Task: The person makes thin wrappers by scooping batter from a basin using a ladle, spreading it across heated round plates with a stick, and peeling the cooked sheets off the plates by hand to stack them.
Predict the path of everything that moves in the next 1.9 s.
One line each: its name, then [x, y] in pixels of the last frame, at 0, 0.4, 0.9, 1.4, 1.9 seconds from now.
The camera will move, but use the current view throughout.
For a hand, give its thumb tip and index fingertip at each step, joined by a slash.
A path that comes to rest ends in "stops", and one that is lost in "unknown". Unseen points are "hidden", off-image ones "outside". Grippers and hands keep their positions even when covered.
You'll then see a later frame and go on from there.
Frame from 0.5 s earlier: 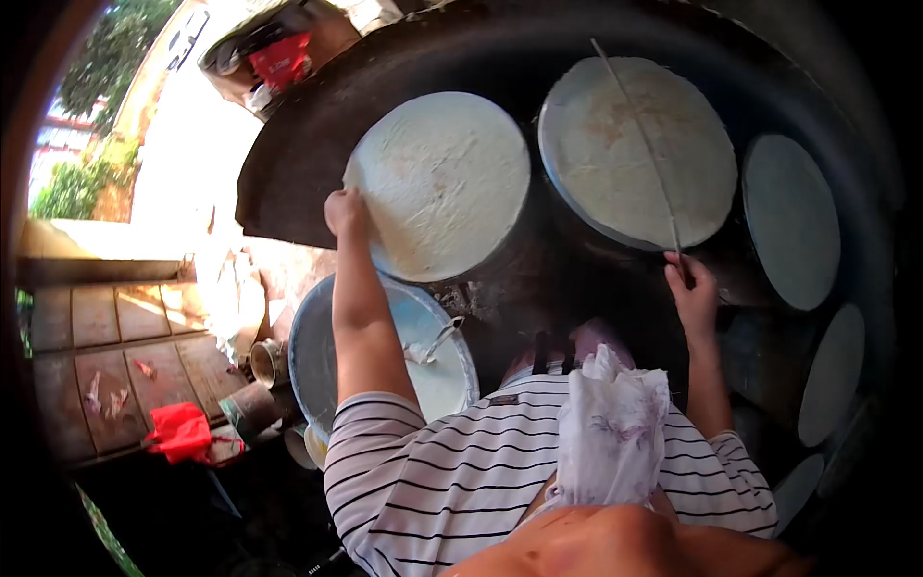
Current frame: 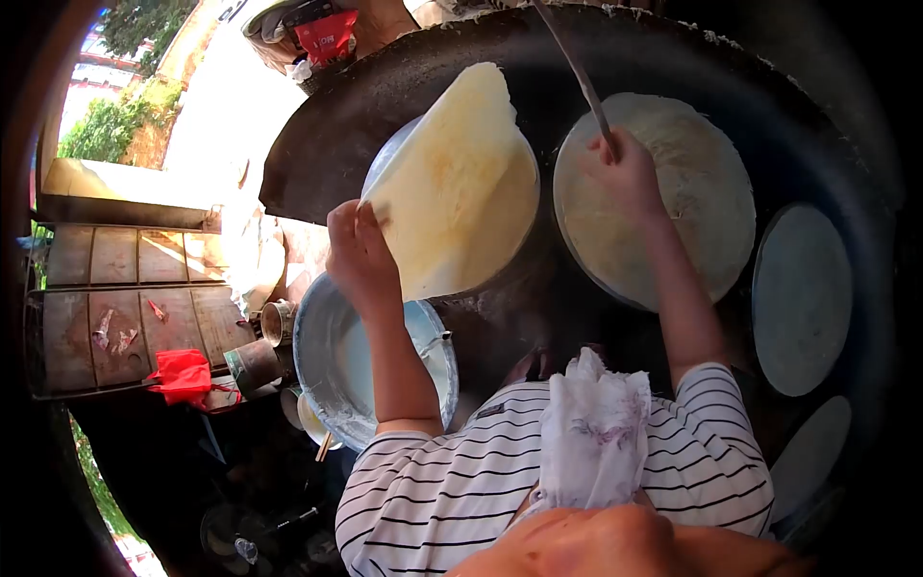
long thin stick: [580, 75] [789, 127] [773, 116] [833, 238] [805, 505]
thin round wrapper: [450, 188] [617, 186] [646, 204] [771, 210] [777, 513]
left hand: [363, 203]/[362, 206] [438, 81]/[440, 84] [599, 114]/[584, 96] [751, 127]/[741, 118] [773, 560]/[778, 559]
right hand: [583, 161]/[599, 153] [745, 143]/[771, 154] [766, 171]/[769, 172] [810, 285]/[809, 287] [771, 490]/[776, 494]

